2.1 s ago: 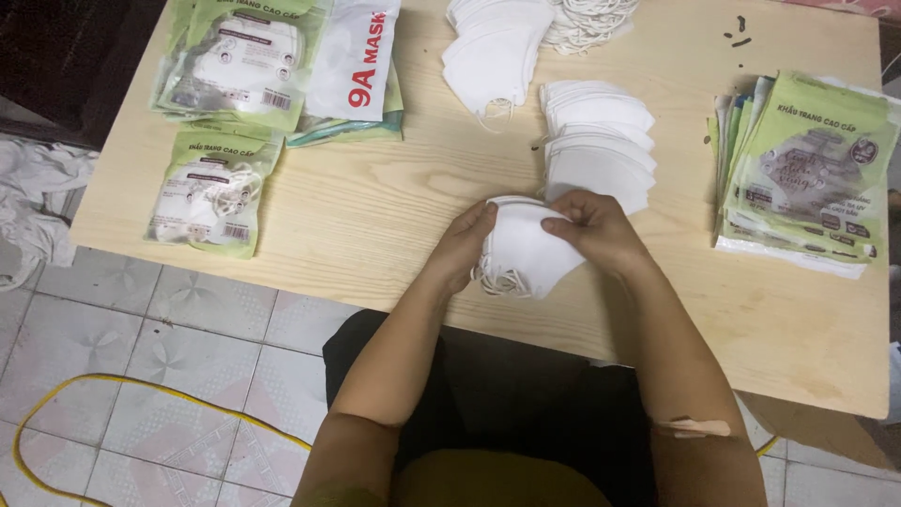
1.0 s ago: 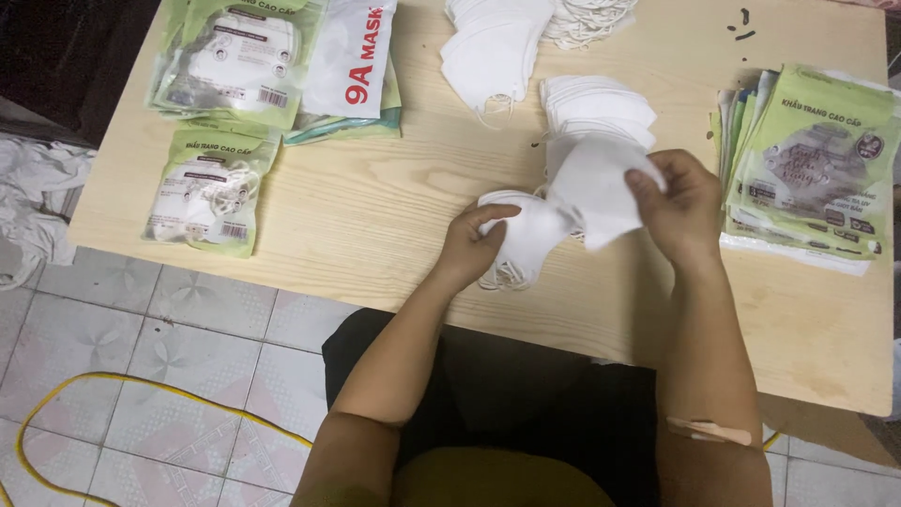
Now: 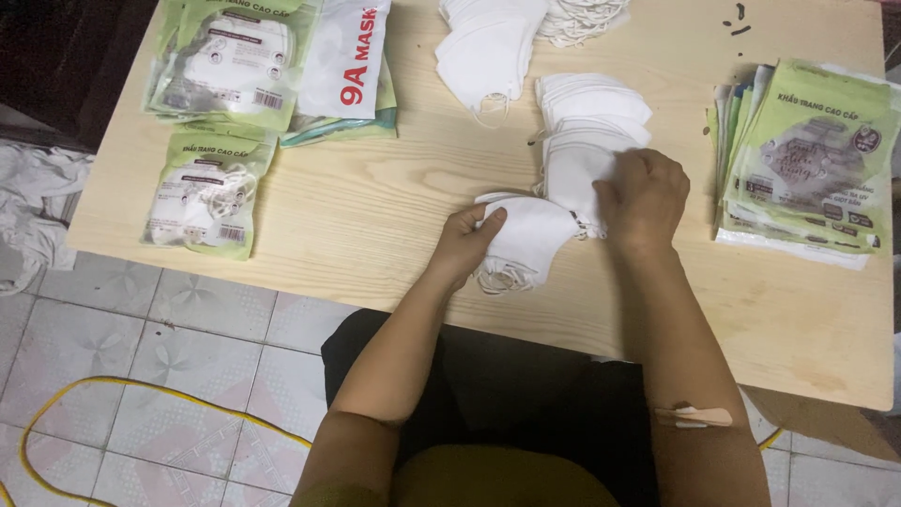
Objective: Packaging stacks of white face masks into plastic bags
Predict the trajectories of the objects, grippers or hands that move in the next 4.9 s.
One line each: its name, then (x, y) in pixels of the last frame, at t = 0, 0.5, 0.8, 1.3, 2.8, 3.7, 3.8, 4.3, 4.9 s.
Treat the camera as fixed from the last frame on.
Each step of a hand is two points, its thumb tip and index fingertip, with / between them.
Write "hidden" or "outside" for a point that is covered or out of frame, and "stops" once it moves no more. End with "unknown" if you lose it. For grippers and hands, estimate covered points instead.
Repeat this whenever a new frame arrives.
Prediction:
white face mask: (586, 177) (599, 185) (599, 178) (530, 235) hidden hidden hidden hidden hidden
white face mask: hidden hidden hidden hidden (599, 166) (589, 174) (593, 177) (546, 230) (532, 239)
right hand: (606, 183)/(622, 163) (633, 168)/(645, 156) (658, 158)/(664, 153) (557, 209)/(555, 203) (537, 221)/(545, 212) (603, 187)/(618, 168) (616, 181)/(633, 167) (545, 213)/(552, 206) (532, 224)/(540, 215)

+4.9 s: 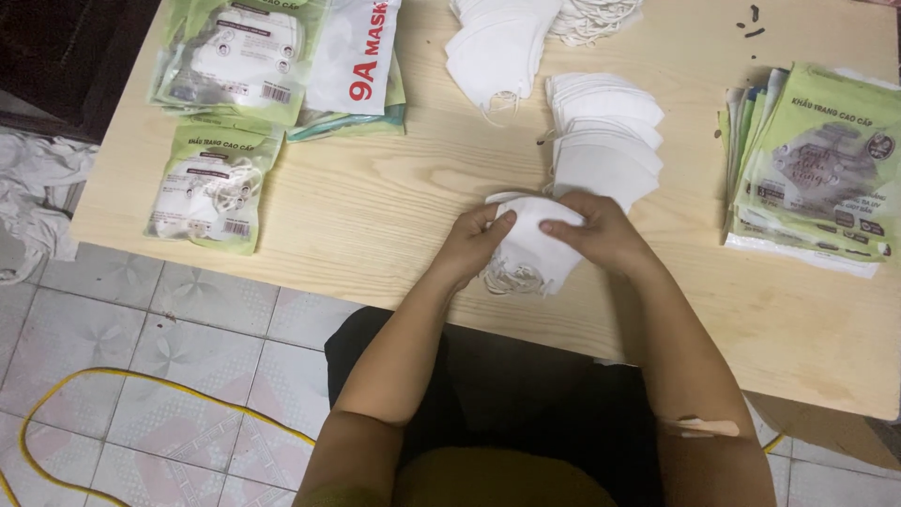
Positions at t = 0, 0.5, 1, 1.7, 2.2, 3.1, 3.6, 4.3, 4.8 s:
white face mask: (605, 169) (590, 181) (583, 222) (539, 233) hidden hidden hidden hidden hidden
white face mask: hidden hidden hidden (604, 160) (593, 171) (536, 229) hidden hidden hidden
white face mask: hidden hidden hidden hidden hidden (596, 166) (596, 166) (590, 174) (576, 202)
left hand: (517, 211)/(526, 211) (507, 213)/(516, 200) (506, 208)/(520, 203) (509, 209)/(521, 201) (509, 211)/(521, 200) (506, 208)/(514, 200) (503, 216)/(506, 184) (501, 215)/(522, 212) (505, 208)/(519, 208)
right hand: (540, 223)/(548, 214) (607, 189)/(630, 161) (595, 199)/(603, 192) (572, 187)/(579, 179) (617, 177)/(635, 155) (560, 209)/(568, 205) (608, 188)/(643, 144) (624, 173)/(631, 164) (604, 181)/(610, 174)

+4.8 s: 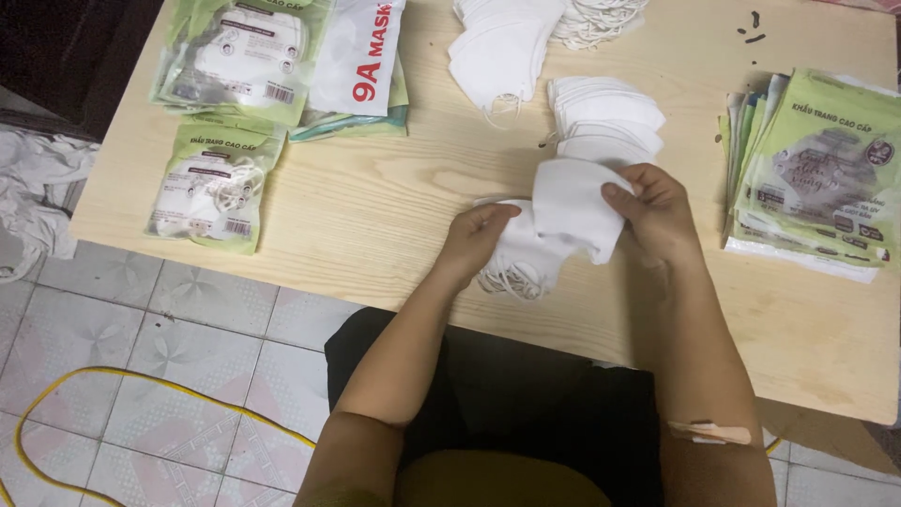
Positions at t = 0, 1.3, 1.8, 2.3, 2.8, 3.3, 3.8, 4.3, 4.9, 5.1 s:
stack of white face masks: (524, 251) (537, 247) (541, 248) (551, 248) (551, 248) (546, 253) (547, 250) (546, 248) (542, 255) (541, 254)
white face mask: hidden (612, 166) (548, 240) hidden hidden hidden hidden hidden hidden hidden
white face mask: hidden hidden (605, 168) (605, 168) (611, 172) (560, 237) hidden hidden hidden hidden
white face mask: hidden hidden hidden hidden hidden (614, 165) (614, 165) (598, 179) (562, 230) (556, 234)
right hand: (606, 185)/(612, 178) (653, 168)/(666, 163) (571, 220)/(575, 213) (607, 188)/(639, 142) (632, 171)/(645, 164) (577, 225)/(582, 209) (579, 200)/(583, 189) (620, 183)/(636, 166) (580, 213)/(584, 201) (568, 217)/(573, 205)

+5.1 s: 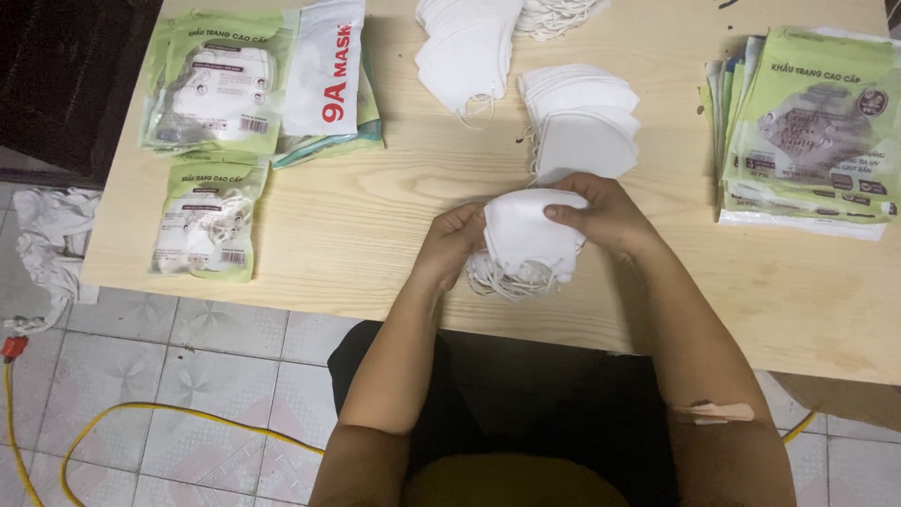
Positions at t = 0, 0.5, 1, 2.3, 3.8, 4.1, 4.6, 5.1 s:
white face mask: (535, 230) (533, 211) (528, 233) hidden hidden hidden hidden hidden
white face mask: hidden hidden (586, 147) (579, 156) (536, 242) hidden hidden hidden
white face mask: hidden hidden hidden hidden (579, 151) (579, 151) (598, 152) (534, 235)
right hand: (546, 211)/(551, 198) (571, 177)/(565, 171) (552, 201)/(552, 193) (605, 160)/(621, 126) (545, 218)/(547, 201) (596, 180)/(620, 137) (610, 164)/(627, 149) (532, 229)/(542, 212)

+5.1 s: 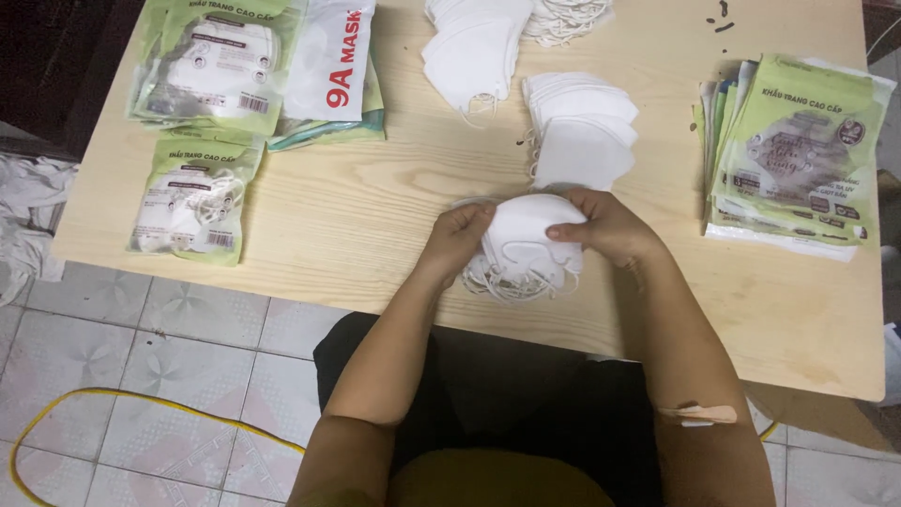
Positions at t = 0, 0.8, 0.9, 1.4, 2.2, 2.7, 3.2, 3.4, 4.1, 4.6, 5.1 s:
white face mask: (583, 155) (576, 160) (601, 139) (551, 225) hidden hidden hidden hidden hidden hidden hidden
white face mask: hidden hidden hidden (578, 154) (578, 154) (565, 163) (595, 160) (553, 222) (533, 235) hidden hidden
white face mask: hidden hidden hidden hidden hidden hidden hidden (565, 158) (565, 158) (578, 197) (532, 239)
left hand: (488, 208)/(501, 212) (509, 214)/(513, 212) (503, 218)/(511, 213) (495, 213)/(507, 209) (497, 222)/(504, 209) (493, 227)/(509, 220) (495, 232)/(509, 223) (504, 213)/(508, 219) (502, 218)/(504, 219) (493, 210)/(502, 215) (500, 216)/(504, 221)
right hand: (535, 228)/(544, 213) (614, 158)/(623, 151) (643, 143)/(656, 140) (572, 209)/(576, 202) (600, 177)/(628, 142) (606, 166)/(608, 161) (640, 145)/(648, 139) (577, 191)/(582, 180) (586, 180)/(611, 142) (606, 179)/(606, 172) (549, 222)/(547, 211)

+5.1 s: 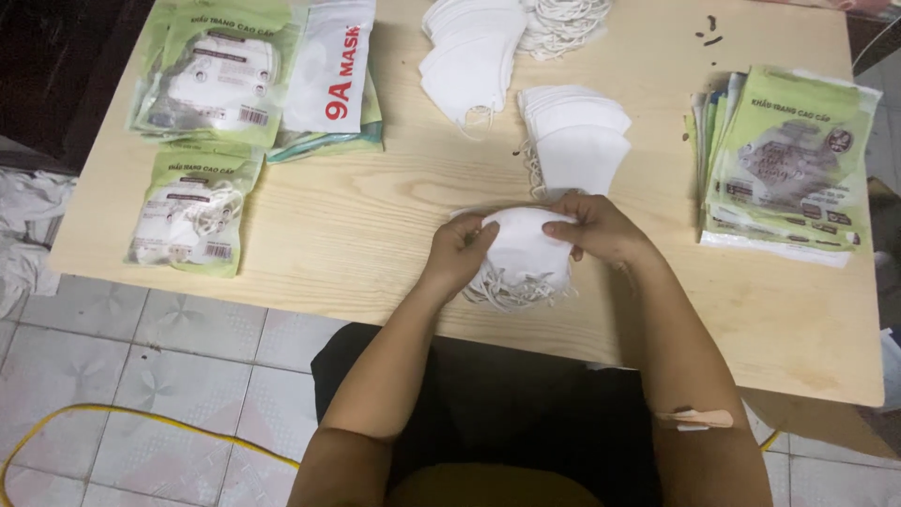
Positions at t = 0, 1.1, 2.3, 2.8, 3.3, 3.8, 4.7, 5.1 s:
stack of white face masks: (522, 256) (471, 222) (496, 253) (514, 262) (506, 259) (507, 261) (511, 258) (519, 256)
white face mask: hidden hidden (564, 261) (524, 260) hidden hidden hidden hidden
left hand: (498, 223)/(501, 228) (424, 198)/(434, 190) (491, 229)/(494, 217) (491, 225)/(504, 219) (490, 222)/(491, 221) (483, 220)/(494, 221) (487, 224)/(502, 218) (485, 228)/(494, 213)
right hand: (545, 229)/(543, 218) (568, 215)/(591, 166) (572, 238)/(579, 219) (522, 238)/(526, 216) (521, 230)/(524, 216) (526, 239)/(526, 227) (517, 225)/(521, 206) (584, 189)/(597, 156)

